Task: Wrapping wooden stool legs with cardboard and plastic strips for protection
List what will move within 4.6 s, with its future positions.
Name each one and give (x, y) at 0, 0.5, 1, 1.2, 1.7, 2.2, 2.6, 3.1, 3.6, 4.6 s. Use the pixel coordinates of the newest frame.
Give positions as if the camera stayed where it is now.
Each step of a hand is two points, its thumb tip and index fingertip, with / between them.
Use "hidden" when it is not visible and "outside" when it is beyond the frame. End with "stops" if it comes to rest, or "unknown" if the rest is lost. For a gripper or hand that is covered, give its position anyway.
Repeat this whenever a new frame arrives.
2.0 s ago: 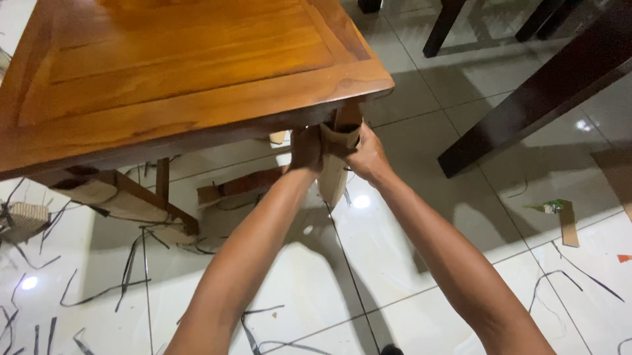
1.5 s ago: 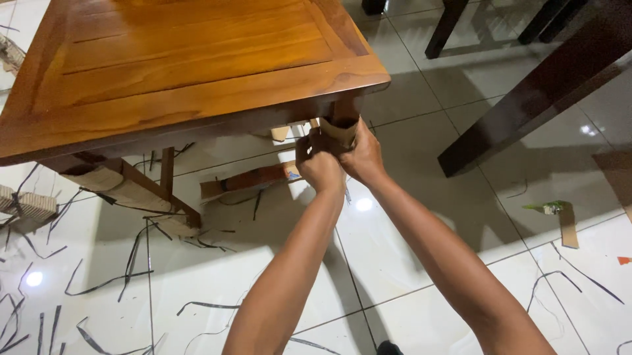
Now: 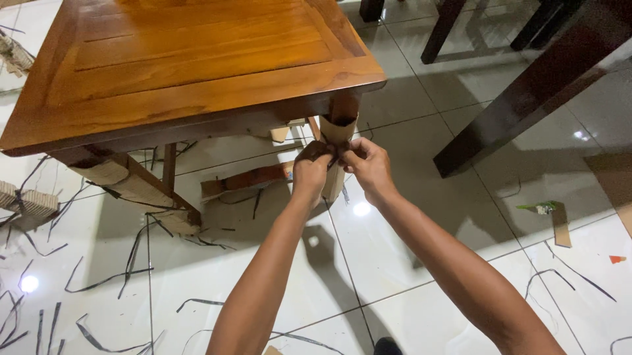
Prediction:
left hand: (330, 160)/(328, 160) (333, 161)/(331, 160) (336, 159)/(334, 163) (331, 165)/(329, 174) (330, 156)/(326, 164) (326, 163)/(323, 169) (331, 153)/(329, 168) (337, 153)/(336, 161) (339, 155)/(331, 150) (336, 151)/(328, 151)
right hand: (342, 154)/(341, 150) (343, 156)/(341, 155) (339, 153)/(340, 154) (339, 150)/(340, 151) (333, 153)/(342, 166) (349, 156)/(356, 166) (351, 152)/(360, 163) (353, 152)/(349, 152) stops

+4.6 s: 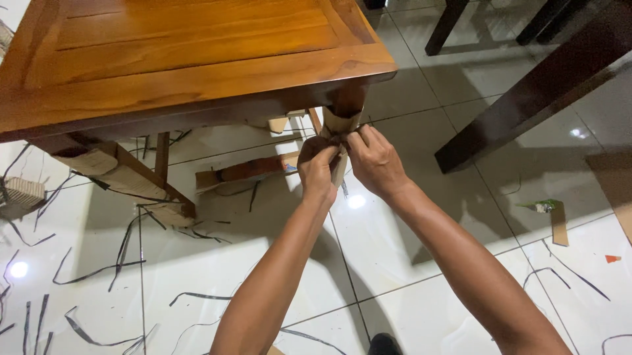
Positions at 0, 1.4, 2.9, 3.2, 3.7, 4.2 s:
left hand: (340, 144)/(332, 144) (325, 156)/(325, 159) (332, 135)/(335, 133) (322, 149)/(322, 143) (324, 151)/(321, 142) (318, 160)/(317, 163)

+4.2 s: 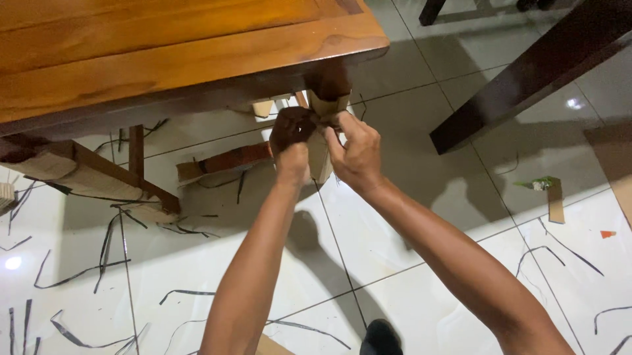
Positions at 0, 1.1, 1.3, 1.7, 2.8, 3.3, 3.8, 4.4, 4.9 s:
left hand: (306, 147)/(306, 150) (313, 115)/(300, 106) (313, 116)/(303, 107) (309, 111)/(305, 105) (314, 113)/(300, 107) (318, 116)/(312, 114) (320, 117)/(314, 116) (322, 120)/(315, 116) (336, 135)/(322, 128)
right hand: (330, 128)/(331, 132) (338, 143)/(344, 133) (341, 136)/(345, 130) (333, 130)/(332, 132) (336, 125)/(338, 126) (345, 118)/(349, 123) (336, 124)/(344, 127) (337, 124)/(350, 132) (336, 133)/(344, 137)

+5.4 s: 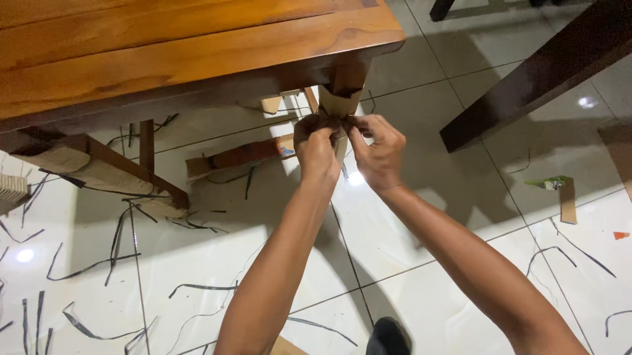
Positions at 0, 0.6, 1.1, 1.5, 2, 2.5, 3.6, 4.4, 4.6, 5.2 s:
black plastic strip: (320, 325) (320, 325) (320, 325) (320, 325) (320, 325) (320, 325) (256, 328) (244, 299) (229, 291) (195, 293)
left hand: (341, 126)/(329, 116) (341, 119)/(332, 114) (342, 115)/(315, 96) (338, 115)/(315, 86) (343, 124)/(312, 91) (313, 164)/(306, 147) (259, 311)/(256, 307) (262, 296)/(260, 296) (237, 277)/(235, 275) (186, 270)/(190, 270)
right hand: (350, 125)/(349, 122) (350, 119)/(359, 114) (351, 114)/(368, 112) (356, 113)/(365, 110) (363, 127)/(364, 128) (327, 202)/(324, 205) (265, 289)/(267, 287) (267, 283)/(271, 282) (259, 262)/(263, 263) (248, 252)/(254, 255)

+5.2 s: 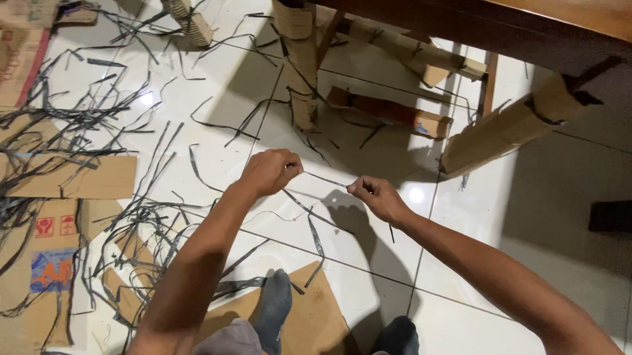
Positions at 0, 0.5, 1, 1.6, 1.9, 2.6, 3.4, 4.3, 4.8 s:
black plastic strip: (341, 185) (363, 176) (500, 213) (549, 193) (540, 185) (527, 156) (520, 143) (511, 158) (511, 152)
left hand: (297, 170)/(298, 172) (337, 166)/(338, 167) (420, 157)/(408, 154) (514, 148)/(492, 110) (504, 141)/(494, 108) (487, 147)/(485, 121) (467, 116)/(467, 117) (465, 161)/(464, 147) (449, 164)/(451, 157)
right hand: (350, 188)/(352, 194) (367, 178)/(363, 184) (481, 189)/(477, 192) (535, 150)/(531, 141) (512, 148)/(515, 126) (482, 151)/(498, 137) (487, 144)/(505, 130) (501, 164)/(494, 164) (490, 161)/(493, 164)

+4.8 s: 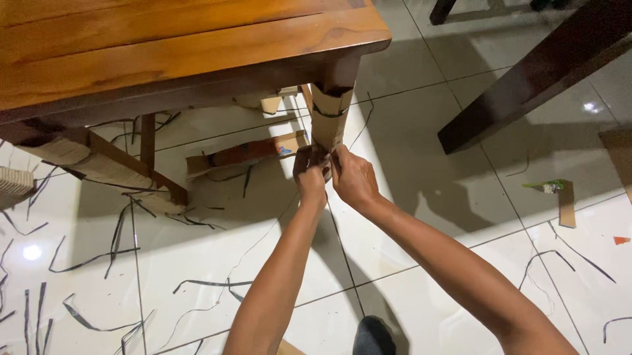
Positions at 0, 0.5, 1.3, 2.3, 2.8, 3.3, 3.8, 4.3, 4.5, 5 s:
black plastic strip: (330, 155) (326, 148) (328, 151) (327, 149) (324, 153) (324, 151) (327, 143) stops
left hand: (321, 171)/(321, 164) (312, 147)/(312, 132) (316, 147)/(318, 142) (322, 154)/(321, 150) (322, 160)/(315, 147) (318, 156)/(317, 156) (311, 127)/(312, 133) (310, 125)/(313, 134) stops
right hand: (333, 161)/(337, 162) (332, 159)/(333, 159) (340, 153)/(338, 154) (335, 152)/(336, 152) (332, 152)/(338, 160) (326, 155)/(330, 153) (332, 151)/(337, 153) (330, 150)/(327, 153) (330, 154)/(329, 156) (329, 154)/(330, 159)

